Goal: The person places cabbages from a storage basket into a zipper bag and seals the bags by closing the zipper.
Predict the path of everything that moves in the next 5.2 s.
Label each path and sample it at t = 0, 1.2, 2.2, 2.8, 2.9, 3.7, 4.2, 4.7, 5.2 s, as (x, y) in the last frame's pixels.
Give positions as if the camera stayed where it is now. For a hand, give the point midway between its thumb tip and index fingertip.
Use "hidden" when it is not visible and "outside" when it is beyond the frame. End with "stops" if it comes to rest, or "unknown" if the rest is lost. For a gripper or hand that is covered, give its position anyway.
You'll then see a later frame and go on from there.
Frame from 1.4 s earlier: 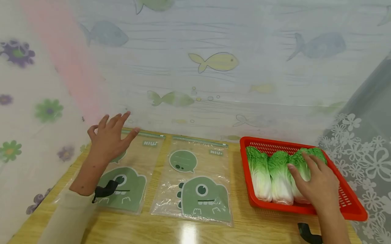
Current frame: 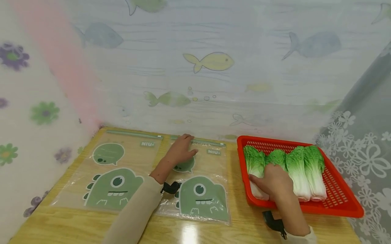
clear zipper bag with green dinosaur print: (194, 180) (192, 187) (198, 193) (191, 184) (192, 182) (194, 174) (193, 175) (192, 179) (190, 184)
green and white napa cabbage: (255, 169) (257, 169) (269, 160) (263, 137) (260, 134) (243, 144) (232, 144) (196, 163) (208, 146)
left hand: (193, 144) (191, 145) (195, 144) (199, 142) (200, 143) (195, 146) (195, 145) (182, 134) (190, 139)
right hand: (255, 181) (257, 170) (273, 159) (258, 141) (259, 138) (224, 151) (215, 155) (202, 166) (203, 158)

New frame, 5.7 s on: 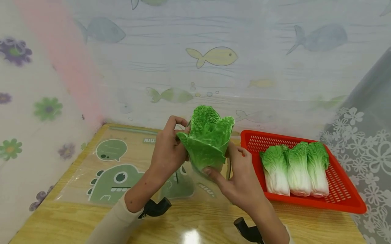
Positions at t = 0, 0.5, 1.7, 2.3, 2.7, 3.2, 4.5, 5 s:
green and white napa cabbage: (206, 141) (199, 150) (210, 155) (205, 154) (210, 161) (208, 157) stops
left hand: (187, 130) (185, 128) (196, 137) (192, 135) (203, 145) (199, 139) (193, 133) (195, 132)
right hand: (207, 157) (207, 158) (218, 156) (209, 155) (215, 159) (208, 163) (233, 157) (268, 168)

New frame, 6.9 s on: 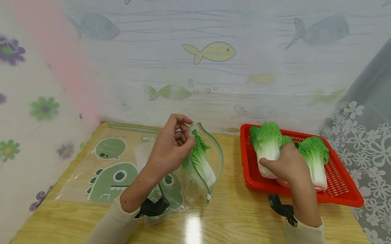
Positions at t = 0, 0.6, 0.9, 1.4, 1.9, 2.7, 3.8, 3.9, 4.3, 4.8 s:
clear zipper bag with green dinosaur print: (185, 175) (184, 176) (183, 176) (181, 178) (174, 176) (184, 173) (191, 175) (191, 174) (196, 173) (197, 175)
green and white napa cabbage: (201, 160) (201, 159) (200, 159) (195, 164) (189, 163) hidden hidden hidden hidden hidden
green and white napa cabbage: (268, 149) (249, 138) (240, 136) (217, 140) (206, 139) (200, 134) (208, 130) (209, 129) (205, 130) (206, 126)
left hand: (190, 132) (190, 132) (190, 131) (189, 130) (183, 125) (182, 124) (193, 133) (193, 133) (189, 132) (190, 124)
right hand: (268, 158) (250, 147) (241, 145) (226, 150) (213, 149) (212, 148) (217, 144) (218, 143) (215, 147) (219, 146)

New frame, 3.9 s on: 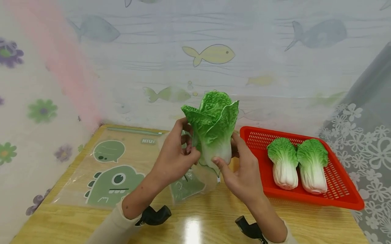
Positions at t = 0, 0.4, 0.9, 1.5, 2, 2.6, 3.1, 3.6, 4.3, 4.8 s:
clear zipper bag with green dinosaur print: (191, 178) (196, 176) (197, 178) (192, 185) (200, 183) (185, 187) (189, 178) (192, 178) (195, 181) (203, 190)
green and white napa cabbage: (213, 129) (209, 131) (215, 127) (208, 130) (211, 129) (212, 138) (216, 137) (221, 134) (212, 138) (199, 149)
left hand: (192, 135) (189, 134) (190, 126) (193, 131) (192, 138) (190, 133) (194, 143) (203, 145) (192, 137) (184, 137)
right hand: (218, 145) (215, 149) (219, 148) (215, 150) (220, 147) (211, 158) (214, 152) (219, 149) (215, 156) (211, 163)

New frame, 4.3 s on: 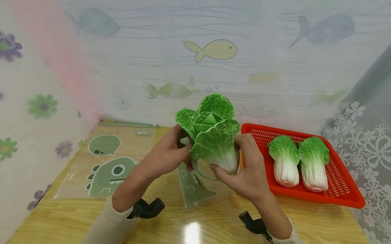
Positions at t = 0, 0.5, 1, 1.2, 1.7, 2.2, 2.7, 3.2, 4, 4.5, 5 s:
clear zipper bag with green dinosaur print: (199, 178) (206, 187) (195, 184) (187, 181) (187, 178) (195, 178) (191, 178) (194, 184) (193, 188) (197, 190) (201, 194)
green and white napa cabbage: (215, 136) (202, 146) (210, 142) (209, 141) (208, 145) (210, 146) (215, 142) (208, 154) (210, 165) (215, 168) (214, 172)
left hand: (195, 134) (187, 134) (194, 138) (186, 128) (190, 127) (198, 133) (199, 134) (196, 131) (206, 142) (214, 154) (216, 158)
right hand: (218, 153) (214, 160) (212, 154) (211, 157) (212, 161) (217, 156) (215, 156) (213, 168) (211, 170) (211, 176) (211, 181)

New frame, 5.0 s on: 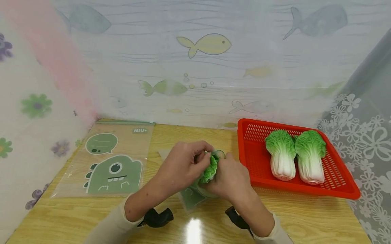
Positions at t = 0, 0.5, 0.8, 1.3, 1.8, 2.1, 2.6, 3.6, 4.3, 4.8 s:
clear zipper bag with green dinosaur print: (195, 188) (190, 174) (188, 170) (189, 174) (184, 168) (203, 166) (205, 170) (203, 154) (196, 154) (191, 153)
green and white napa cabbage: hidden (184, 171) (185, 171) (190, 176) (185, 169) (203, 170) (208, 171) (207, 164) (197, 167) (190, 169)
green and white napa cabbage: (210, 168) (204, 155) (194, 145) (188, 146) (184, 139) (192, 138) (192, 138) (189, 138) (187, 145) (185, 151)
left hand: (210, 154) (192, 132) (175, 116) (167, 120) (160, 112) (162, 121) (163, 122) (158, 129) unknown
right hand: (207, 176) (201, 159) (210, 158) (226, 173) (218, 162) (237, 145) (245, 145) unknown

